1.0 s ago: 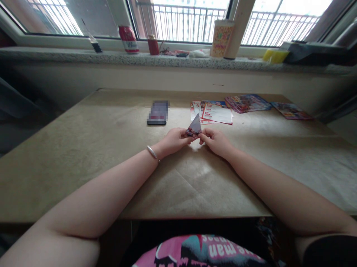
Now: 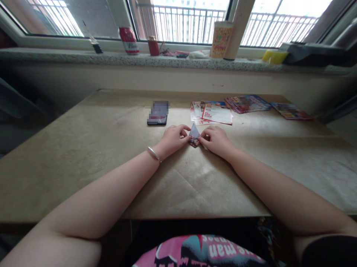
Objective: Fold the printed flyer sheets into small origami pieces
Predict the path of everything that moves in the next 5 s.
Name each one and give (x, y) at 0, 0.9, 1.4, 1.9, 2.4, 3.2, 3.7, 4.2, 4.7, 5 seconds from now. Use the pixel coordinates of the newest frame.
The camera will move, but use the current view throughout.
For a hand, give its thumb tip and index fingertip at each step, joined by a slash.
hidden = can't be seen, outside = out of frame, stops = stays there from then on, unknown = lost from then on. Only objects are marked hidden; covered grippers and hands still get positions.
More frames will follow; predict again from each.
left hand: (190, 137)/(191, 132) (194, 140)/(191, 134) (193, 138)/(193, 138) (193, 139)/(195, 141) (191, 140)/(195, 142) (189, 141)/(192, 141) (192, 141)/(195, 135) (190, 141)/(188, 135) stops
right hand: (199, 138)/(201, 140) (199, 139)/(200, 138) (199, 137)/(199, 138) (202, 139)/(196, 140) (205, 139)/(199, 141) (200, 139)/(203, 140) (197, 144)/(197, 135) (198, 144)/(196, 135) (203, 137)/(201, 135) (204, 137)/(202, 136)

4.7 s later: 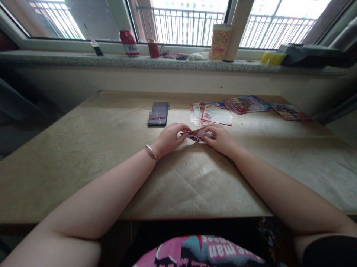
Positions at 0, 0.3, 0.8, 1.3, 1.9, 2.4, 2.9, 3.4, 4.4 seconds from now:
left hand: (188, 134)/(190, 133) (186, 134)/(190, 135) (191, 141)/(198, 142) (192, 143)/(196, 143) (189, 138)/(187, 135) (191, 138)/(190, 134) (191, 138)/(190, 138) (191, 138)/(192, 138) (190, 139)/(192, 141)

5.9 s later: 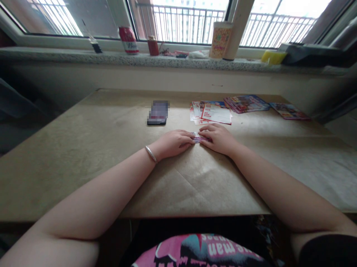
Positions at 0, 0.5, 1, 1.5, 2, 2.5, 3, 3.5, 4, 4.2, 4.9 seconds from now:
left hand: (191, 145)/(197, 145) (192, 142)/(196, 142) (192, 141)/(194, 139) (192, 140)/(193, 139) (194, 141)/(190, 141) (193, 139)/(190, 141) (192, 138)/(192, 139) (192, 138)/(192, 139) (191, 140)/(193, 141) stops

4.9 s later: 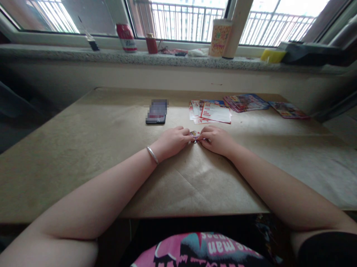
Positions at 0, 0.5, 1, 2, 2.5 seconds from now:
left hand: (189, 141)/(194, 140) (188, 142)/(194, 142) (187, 142)/(189, 143) (186, 141)/(185, 141) (193, 143)/(195, 141)

